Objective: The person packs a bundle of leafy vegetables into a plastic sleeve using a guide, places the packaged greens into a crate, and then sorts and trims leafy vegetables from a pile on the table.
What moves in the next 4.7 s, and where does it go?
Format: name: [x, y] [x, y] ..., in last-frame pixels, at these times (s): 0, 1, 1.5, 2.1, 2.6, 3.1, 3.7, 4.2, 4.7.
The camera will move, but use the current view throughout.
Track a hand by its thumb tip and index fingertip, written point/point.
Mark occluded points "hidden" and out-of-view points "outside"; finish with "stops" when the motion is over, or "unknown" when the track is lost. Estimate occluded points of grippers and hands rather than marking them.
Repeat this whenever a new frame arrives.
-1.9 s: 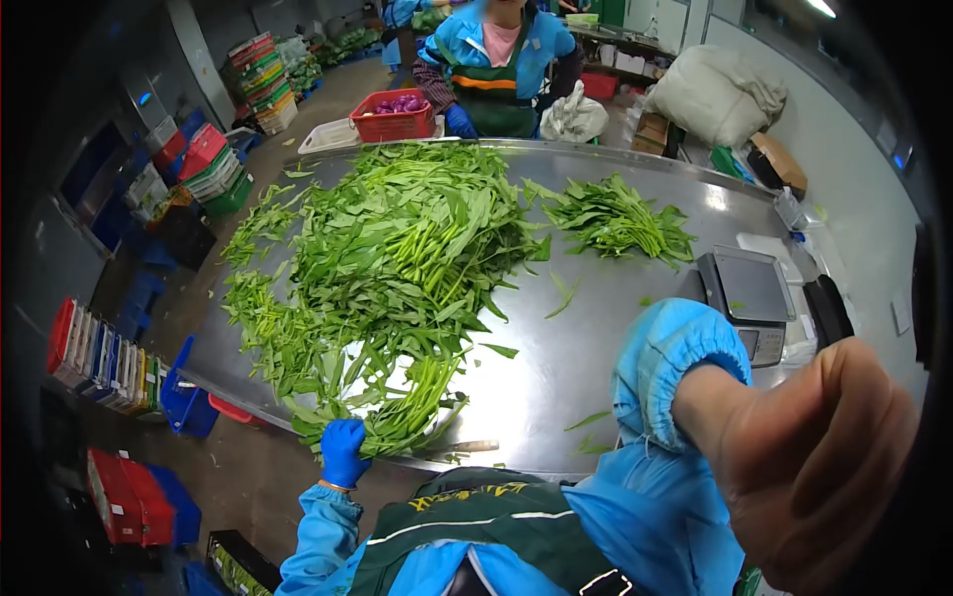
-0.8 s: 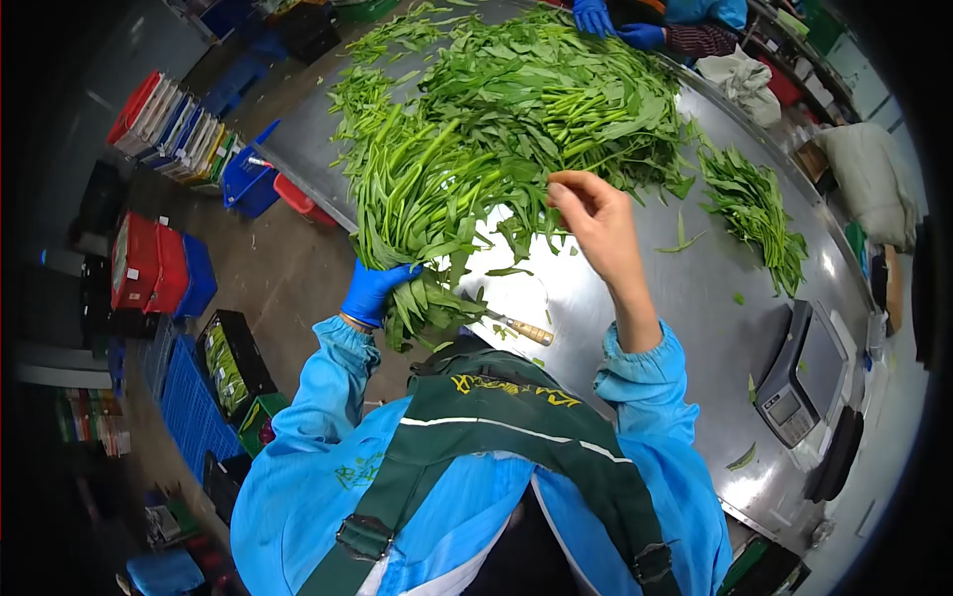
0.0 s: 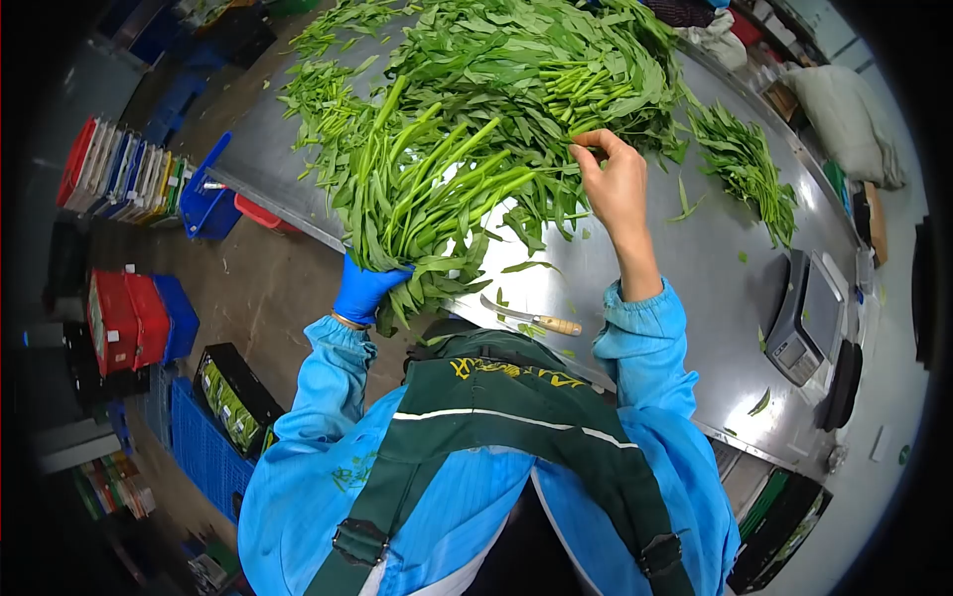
bunch of water spinach: [414, 209] [429, 179] [422, 183] [435, 184] [428, 184] [432, 195] [431, 196] [411, 163] [405, 162]
left hand: [410, 268]/[388, 229] [397, 226]/[400, 187] [392, 230]/[389, 187] [402, 229]/[410, 186] [392, 231]/[395, 187] [392, 242]/[400, 192] [393, 237]/[405, 190] [376, 200]/[391, 183] [377, 195]/[395, 186]
right hand: [571, 149]/[577, 144] [551, 157]/[557, 158] [543, 140]/[542, 140] [523, 131]/[527, 136] [509, 140]/[508, 141] [557, 138]/[550, 132] [493, 152]/[490, 153] [532, 134]/[524, 133] [502, 127]/[502, 122]

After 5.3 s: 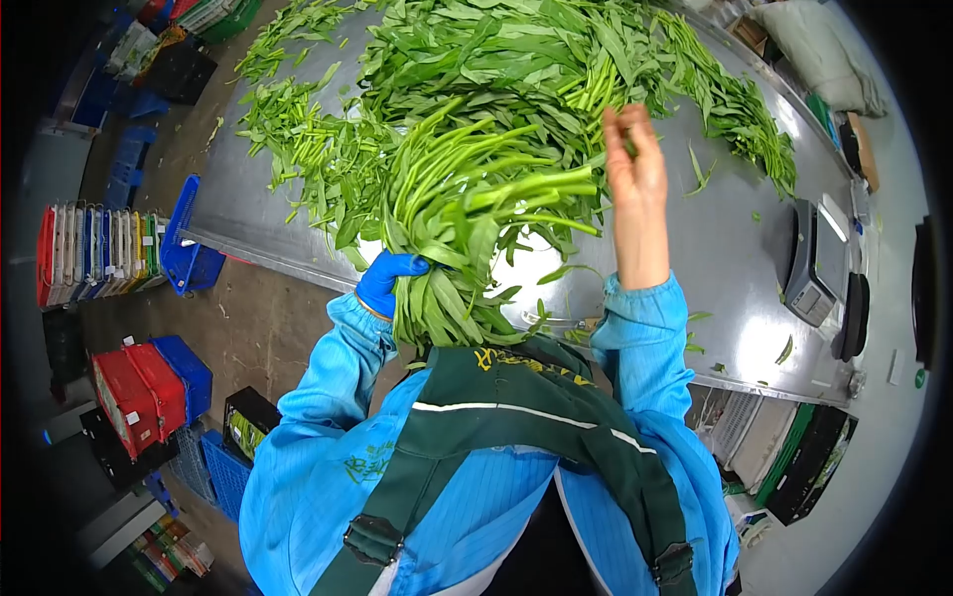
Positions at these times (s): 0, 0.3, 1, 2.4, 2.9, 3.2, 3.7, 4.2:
bunch of water spinach: [454, 216] [413, 214] [416, 218] [523, 239] [531, 253] [529, 247] [476, 231] [471, 228]
left hand: [410, 266]/[434, 240] [385, 240]/[402, 227] [386, 236]/[412, 215] [500, 298]/[497, 242] [462, 214]/[500, 239] [466, 178]/[504, 180] [488, 215]/[486, 187] [468, 218]/[470, 180]
right hand: [638, 116]/[637, 109] [614, 147]/[605, 137] [475, 256]/[459, 244] [593, 232]/[509, 185] [555, 280]/[503, 230] [530, 259]/[506, 216] [468, 252]/[475, 220] [571, 120]/[569, 109]

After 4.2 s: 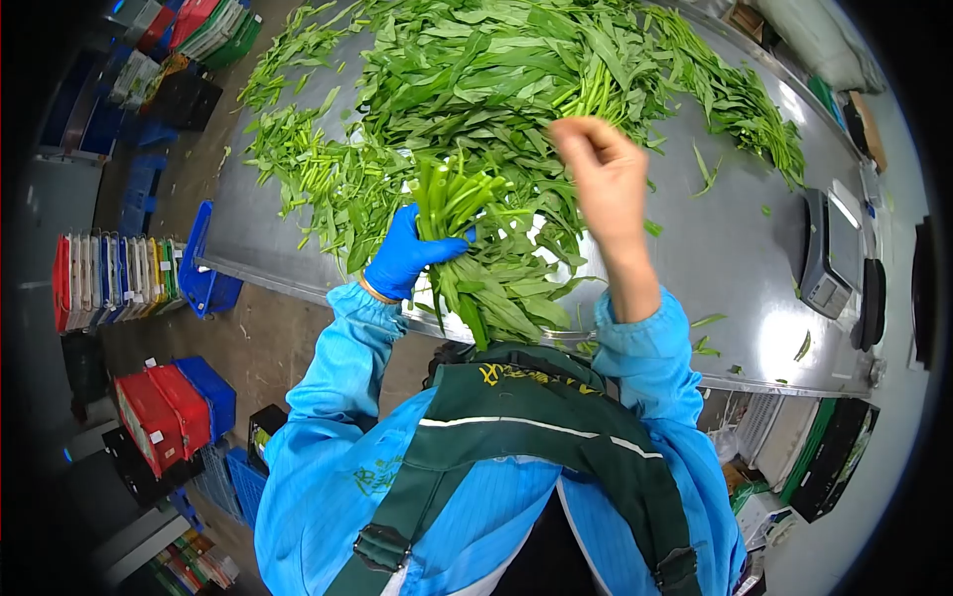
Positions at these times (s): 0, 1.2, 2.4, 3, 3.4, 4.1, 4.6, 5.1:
bunch of water spinach: [469, 253] [483, 268] [483, 238] [431, 243] [482, 252] [685, 246] [836, 256] [809, 267]
left hand: [465, 244]/[466, 205] [463, 270]/[470, 214] [472, 256]/[488, 220] [483, 281]/[486, 263] [520, 302]/[516, 280] [605, 286]/[600, 260] [769, 309]/[753, 275] [656, 204]/[647, 180]
right hand: [557, 139]/[555, 127] [531, 169]/[518, 170] [480, 289]/[477, 268] [478, 314]/[491, 281] [532, 297]/[534, 296] [622, 289]/[628, 262] [744, 293]/[777, 269] [774, 284]/[790, 276]

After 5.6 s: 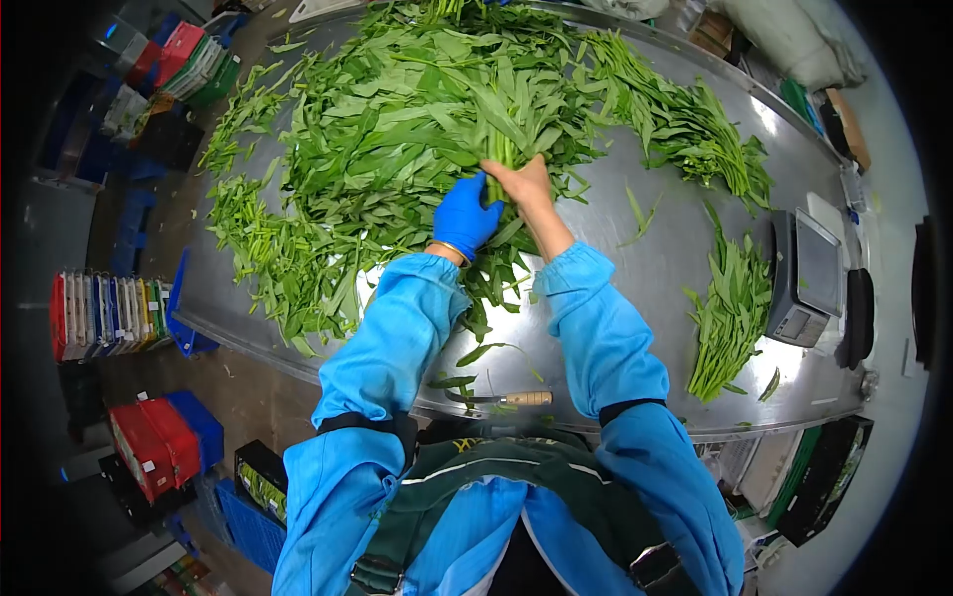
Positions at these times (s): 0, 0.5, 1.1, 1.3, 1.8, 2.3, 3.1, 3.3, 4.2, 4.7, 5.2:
bunch of water spinach: [506, 122] [586, 147] [338, 238] [336, 245] [355, 243] [330, 298] [399, 243] [400, 244] [329, 287] [333, 362] [337, 371]
left hand: [501, 204]/[484, 175] [549, 233]/[547, 211] [375, 277]/[382, 250] [364, 293]/[380, 255] [405, 303]/[409, 274] [393, 343]/[384, 316] [442, 266]/[437, 242] [436, 269]/[431, 247] [378, 343]/[371, 314] [383, 383]/[374, 362] [381, 378]/[385, 357]
right hand: [487, 163]/[528, 157] [581, 208]/[584, 188] [438, 183]/[427, 168] [439, 71]/[456, 63] [454, 104]/[439, 99] [477, 221]/[476, 202] [458, 297]/[453, 266] [473, 247]/[482, 216] [459, 152]/[441, 126] [417, 240]/[405, 214] [389, 393]/[387, 343]

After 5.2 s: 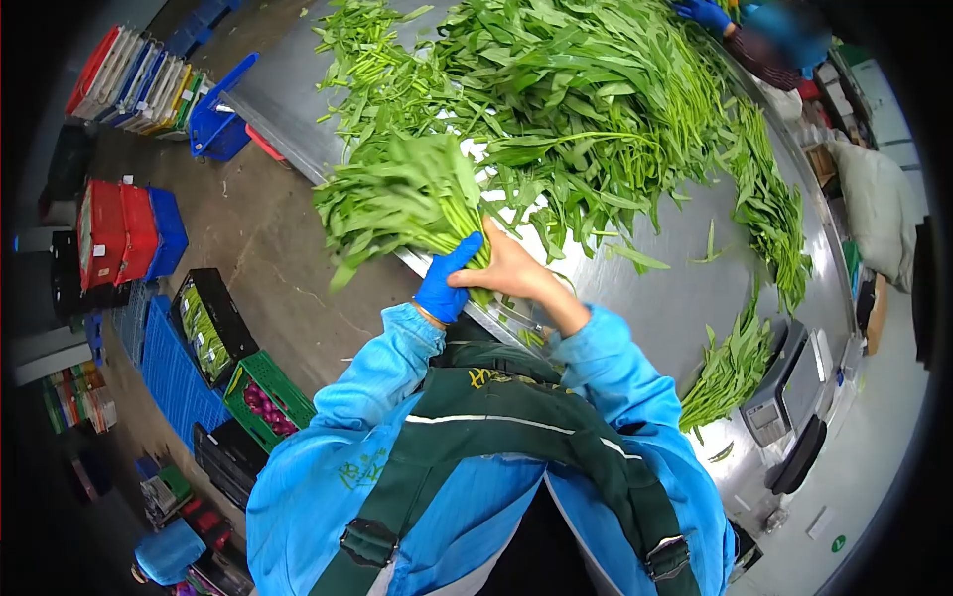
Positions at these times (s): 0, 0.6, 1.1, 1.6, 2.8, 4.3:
bunch of water spinach: [417, 209] [463, 230] [471, 257] [457, 221] [440, 228] [422, 197]
small wooden-handled knife: [533, 320] [533, 320] [533, 320] [572, 296] [537, 269] [532, 289]
left hand: [465, 240]/[472, 223] [498, 323]/[499, 295] [509, 282]/[542, 234] [494, 215]/[502, 202] [477, 219]/[487, 202] [452, 168]/[453, 131]
right hand: [465, 258]/[485, 211] [518, 290]/[506, 268] [575, 286]/[566, 283] [570, 316]/[572, 304] [535, 290]/[547, 279] [537, 301]/[544, 295]

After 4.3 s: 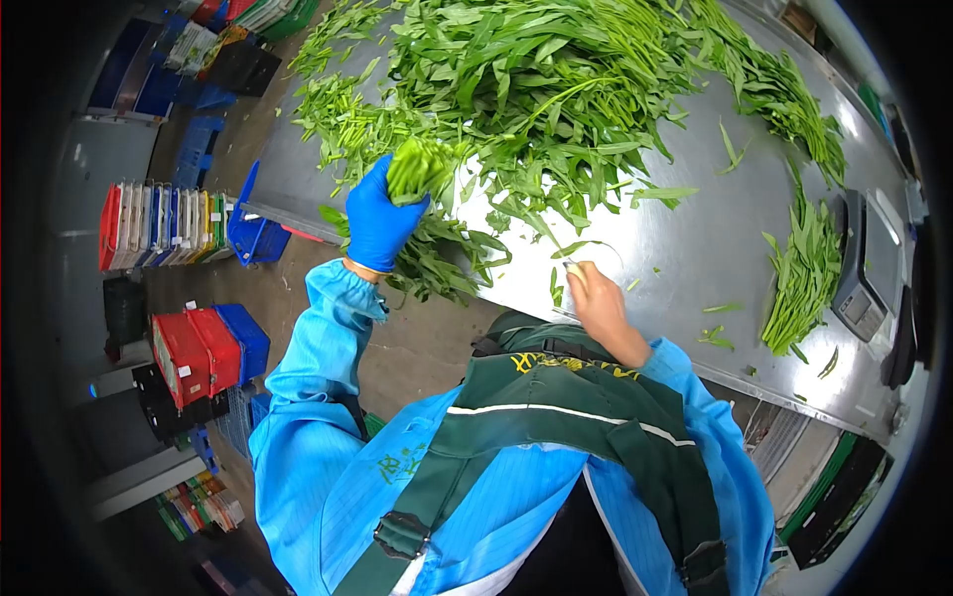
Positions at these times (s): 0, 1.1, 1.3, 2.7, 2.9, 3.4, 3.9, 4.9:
bunch of water spinach: [412, 223] [458, 253] [483, 254] [564, 238] [566, 235] [554, 244] [564, 255] [534, 223]
small wooden-handled knife: [569, 265] [589, 244] stops
left hand: [427, 189]/[412, 159] [453, 186]/[450, 169] [475, 190]/[471, 164] [516, 281]/[521, 251] [472, 235]/[493, 208] [516, 257]/[531, 253] [543, 249]/[551, 244] [533, 242]/[539, 235]
right hand: [569, 274]/[576, 266] [543, 149]/[544, 123] [502, 171]/[499, 149] [562, 227]/[547, 212] [557, 233]/[543, 219] [550, 221]/[561, 224] [577, 221]/[577, 221] [559, 275]/[558, 249]

